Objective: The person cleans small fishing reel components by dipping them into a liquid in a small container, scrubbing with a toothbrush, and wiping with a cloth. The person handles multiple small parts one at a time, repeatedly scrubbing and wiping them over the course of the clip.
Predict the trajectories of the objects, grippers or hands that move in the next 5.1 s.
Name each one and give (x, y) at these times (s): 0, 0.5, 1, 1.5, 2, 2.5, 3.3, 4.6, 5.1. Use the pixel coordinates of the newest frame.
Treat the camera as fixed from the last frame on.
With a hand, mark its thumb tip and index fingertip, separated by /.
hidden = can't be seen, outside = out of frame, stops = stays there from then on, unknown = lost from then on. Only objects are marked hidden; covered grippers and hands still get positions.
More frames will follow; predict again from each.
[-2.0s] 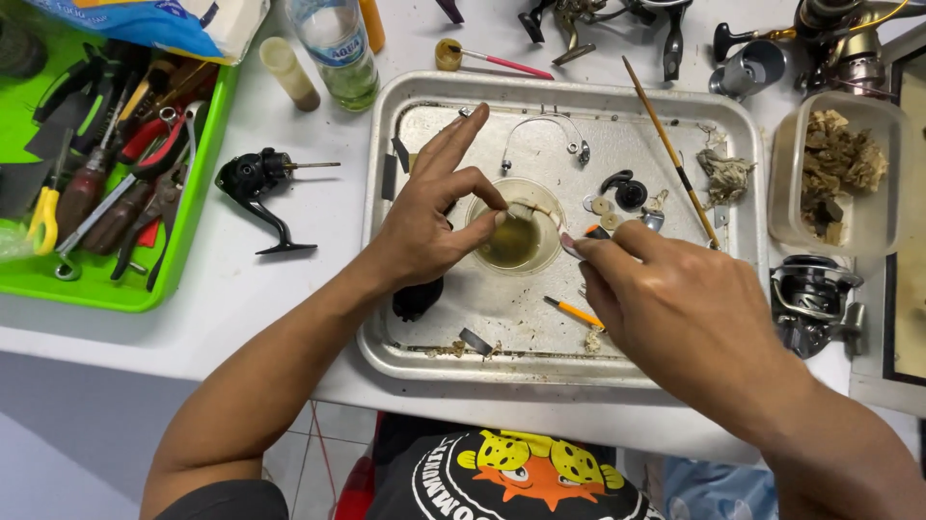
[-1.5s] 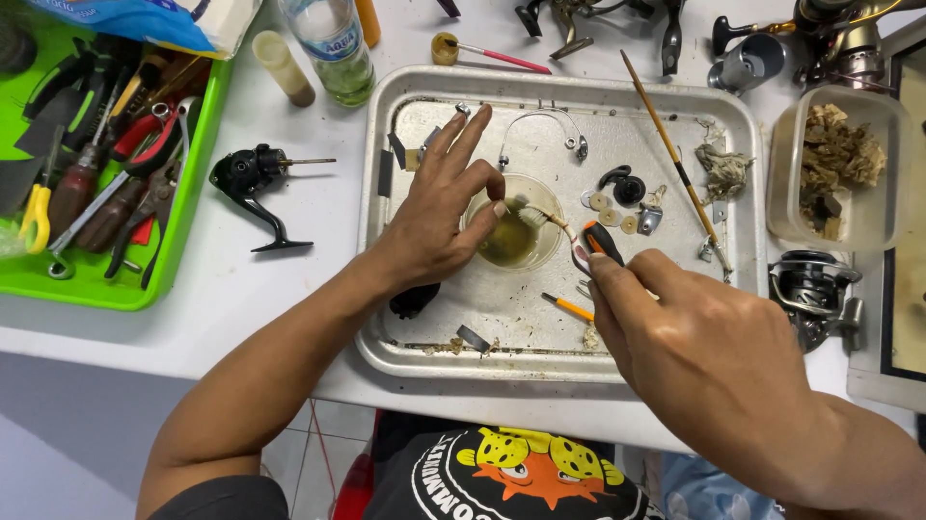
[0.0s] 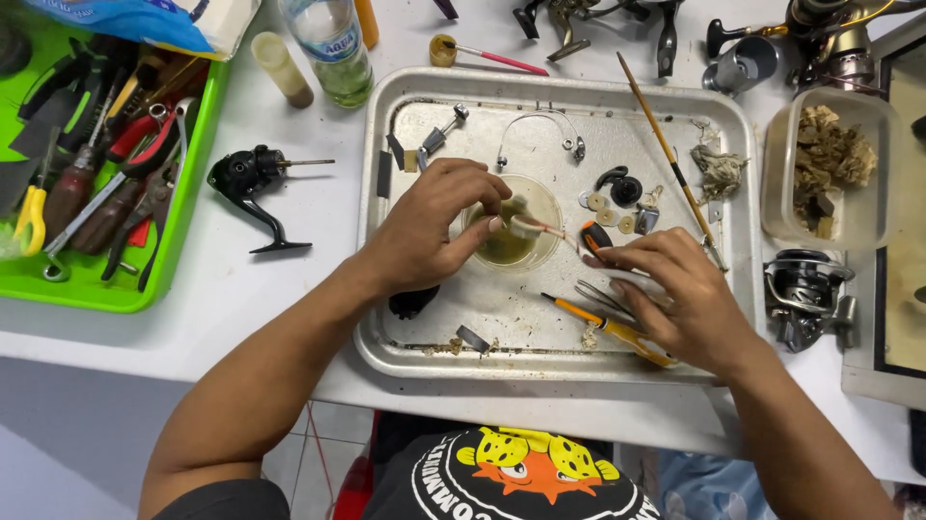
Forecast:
white and red toothbrush: (586, 254) (578, 270) (580, 279) stops
crumpled white wiping tissue: hidden hidden (655, 303) (691, 240) (589, 214) (570, 241) (570, 244) (547, 281) (549, 273)
left hand: (501, 222)/(495, 217) (503, 230)/(504, 226) (503, 232)/(507, 221) (516, 229)/(519, 221) (561, 241)/(559, 235) (551, 257)/(556, 241) (551, 255)/(558, 216) (551, 265)/(542, 283) (548, 247)/(538, 279)
right hand: (615, 281)/(599, 254) (588, 303)/(586, 260) (667, 327)/(670, 299) (724, 250)/(729, 235) (623, 240)/(632, 229) (561, 263)/(573, 228) (572, 253)/(567, 256) (570, 276)/(568, 281) (568, 285)/(580, 249)

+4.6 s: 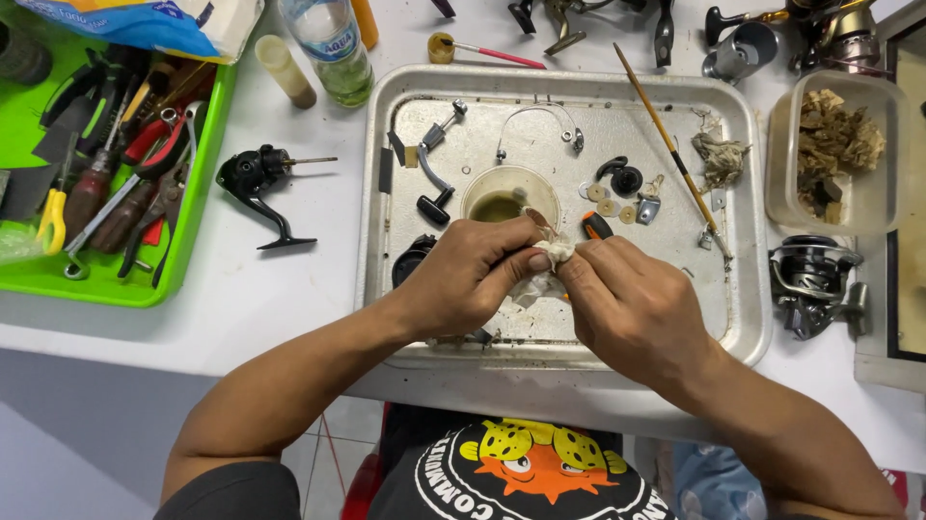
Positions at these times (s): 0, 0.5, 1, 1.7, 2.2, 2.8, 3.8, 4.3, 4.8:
crumpled white wiping tissue: (546, 269) (547, 260) (548, 265) (558, 251) (551, 229) (552, 234) (544, 246) (548, 251) (539, 201)
left hand: (548, 252)/(541, 271) (545, 234)/(536, 266) (554, 258)/(545, 279) (552, 249)/(545, 258) (543, 254)/(550, 207) (543, 253)/(542, 224) (536, 247)/(531, 249) (544, 249)/(539, 248) (512, 211)/(506, 181)
right hand: (569, 264)/(567, 269) (566, 272)/(577, 235) (559, 267)/(568, 254) (573, 260)/(566, 221) (585, 249)/(588, 212) (571, 253)/(566, 226) (565, 245)/(572, 241) (572, 257)/(576, 233) (665, 147)/(677, 146)

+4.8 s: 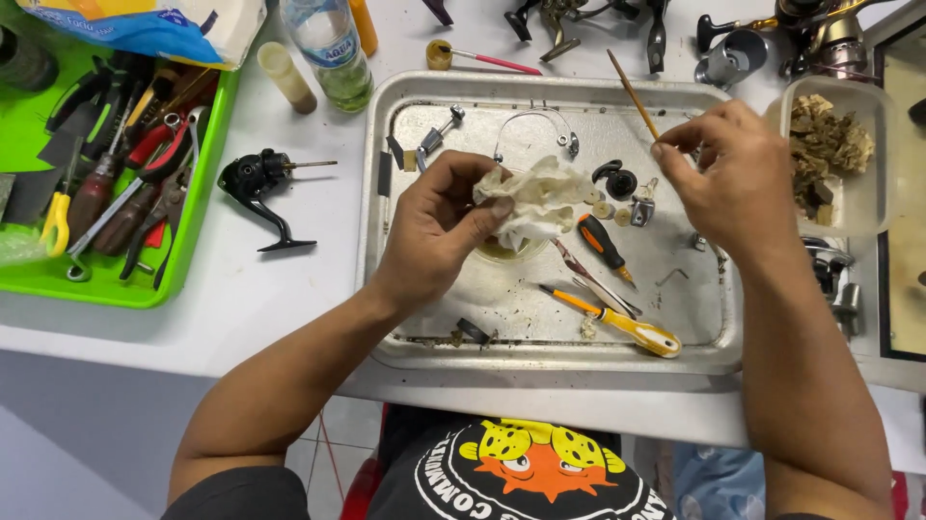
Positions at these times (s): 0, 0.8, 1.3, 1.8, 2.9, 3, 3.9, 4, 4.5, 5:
white and red toothbrush: (579, 269) (579, 269) (579, 269) (579, 269) (579, 269) (579, 269) (579, 269) (579, 269) (573, 263) (590, 250)
crumpled white wiping tissue: (532, 201) (463, 177) (468, 157) (477, 160) (482, 152) (473, 154) (428, 200) (451, 205) (524, 318) (534, 321)
left hand: (506, 211)/(500, 181) (445, 167)/(423, 177) (453, 151)/(430, 159) (459, 152)/(432, 160) (486, 170)/(465, 157) (484, 175)/(455, 164) (460, 194)/(470, 167) (458, 215)/(484, 181) (536, 346)/(551, 297) (507, 276)/(519, 174)
right hand: (657, 149)/(669, 148) (576, 164)/(581, 159) unknown

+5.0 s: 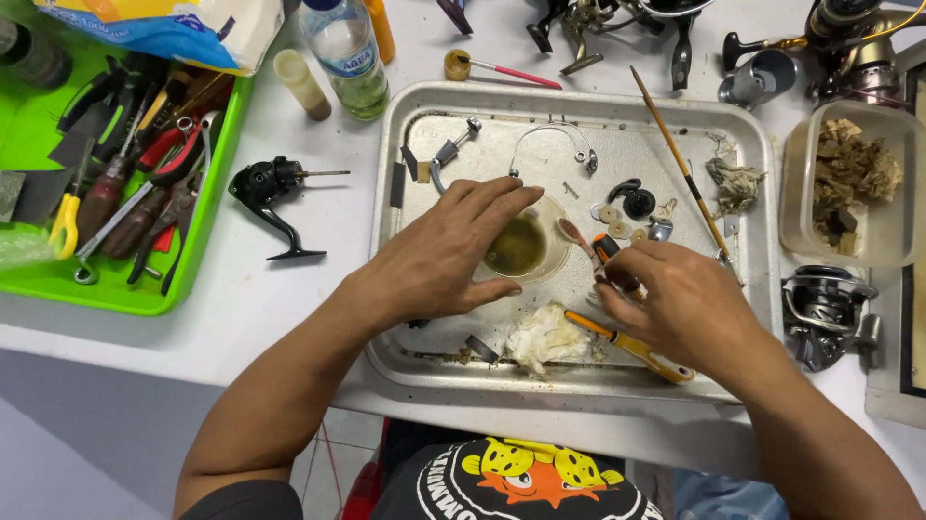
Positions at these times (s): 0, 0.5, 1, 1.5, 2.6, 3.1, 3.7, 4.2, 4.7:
white and red toothbrush: (605, 272) (629, 259) (645, 253) (642, 251) (609, 247) (595, 256) (608, 256) (580, 308) (576, 295)
small clear plastic cup: (524, 240) (533, 278) stops
tiny metal reel part: hidden hidden hidden hidden (562, 285) hidden hidden (538, 273) hidden
left hand: (520, 296)/(537, 194) (531, 326)/(542, 239) (538, 259)/(492, 269) (539, 265)/(507, 258) (557, 289)/(564, 269) (562, 308)/(569, 272) (528, 278)/(532, 257) (536, 278)/(536, 261) (529, 264)/(524, 257)
right hand: (599, 294)/(610, 280) (625, 289)/(635, 272) (638, 283)/(651, 274) (635, 287)/(646, 272) (590, 285)/(578, 283) (571, 290)/(572, 305) (628, 320)/(613, 264) (600, 349)/(587, 300) (622, 323)/(607, 320)

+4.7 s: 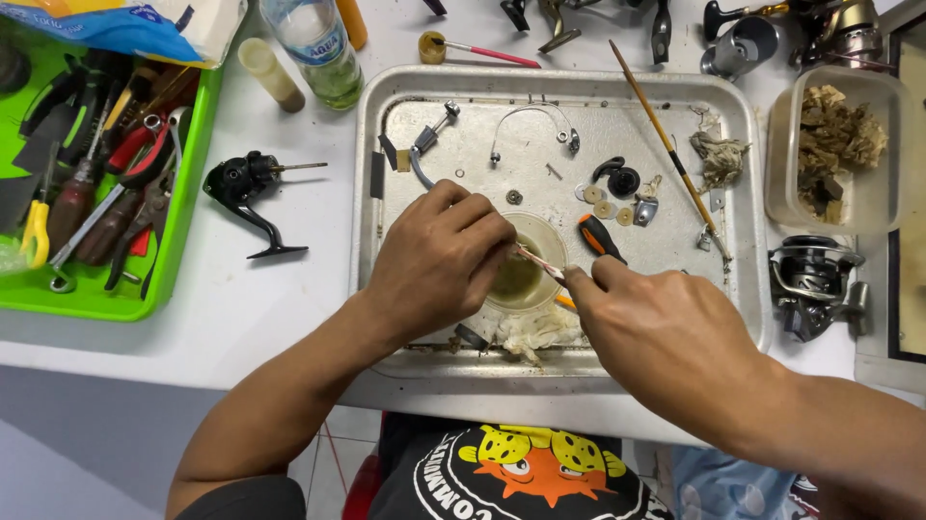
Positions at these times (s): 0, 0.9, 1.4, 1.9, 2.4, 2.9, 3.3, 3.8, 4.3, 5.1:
white and red toothbrush: (561, 276) (596, 284) (576, 293) (589, 284) (577, 273) (587, 279) (593, 270) (638, 257) (568, 209) (561, 215)
tiny metal reel part: hidden hidden hidden hidden hidden hidden hidden (510, 257) (526, 266) (535, 263)
left hand: (512, 247)/(506, 240) (503, 251)/(511, 248) (500, 256)/(517, 253) (498, 252)/(511, 248) (503, 255)/(517, 259) (499, 258)/(517, 259) (500, 266)/(525, 264) (505, 254)/(507, 255) (527, 263)/(531, 243) (531, 266)/(530, 258)
right hand: (609, 301)/(594, 299) (613, 322)/(606, 286) (595, 327)/(592, 296) (648, 331)/(612, 281) (632, 288)/(584, 257) (640, 284)/(601, 271) (639, 279)/(600, 269) (673, 279)/(645, 249) (560, 256)/(553, 259) (572, 258)/(565, 253)

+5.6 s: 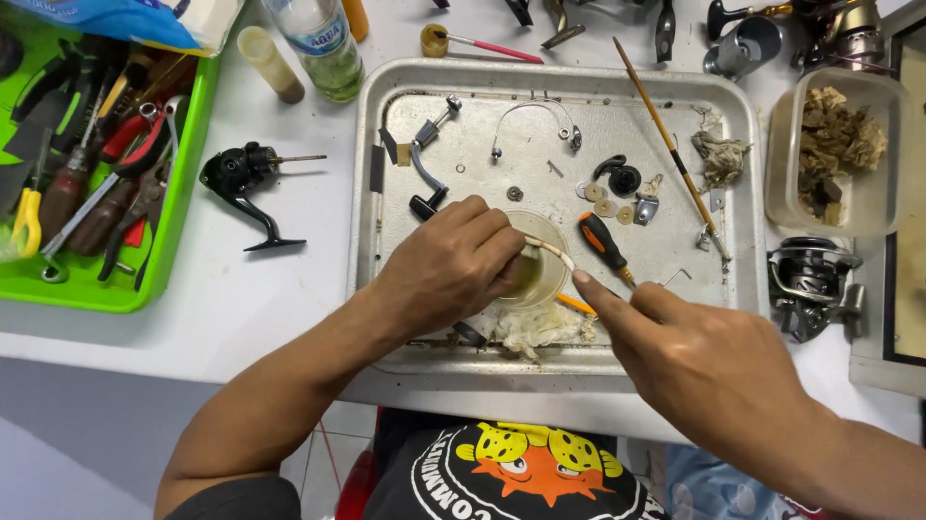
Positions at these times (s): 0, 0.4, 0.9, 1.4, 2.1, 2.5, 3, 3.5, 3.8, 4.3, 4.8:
white and red toothbrush: (577, 272) (579, 269) (594, 273) (585, 283) (591, 287) (561, 276) (566, 292) (604, 286) (592, 285) (609, 277) (666, 271)
left hand: (524, 257)/(514, 243) (519, 251)/(510, 246) (527, 269)/(523, 260) (525, 269)/(527, 259) (514, 252)/(516, 248) (501, 253)/(498, 252) (507, 264)/(507, 260) (526, 255)/(509, 248) (539, 261)/(508, 258) (537, 264)/(511, 256) (515, 242)/(502, 232)
right hand: (614, 331)/(583, 277) (604, 322)/(584, 270) (669, 284)/(612, 259) (651, 297)/(604, 260) (656, 298)/(614, 275) (586, 281)/(603, 268) (591, 299)/(595, 275) (632, 316)/(634, 286) (617, 315)/(613, 286) (620, 315)/(626, 286) (689, 297)/(682, 278)

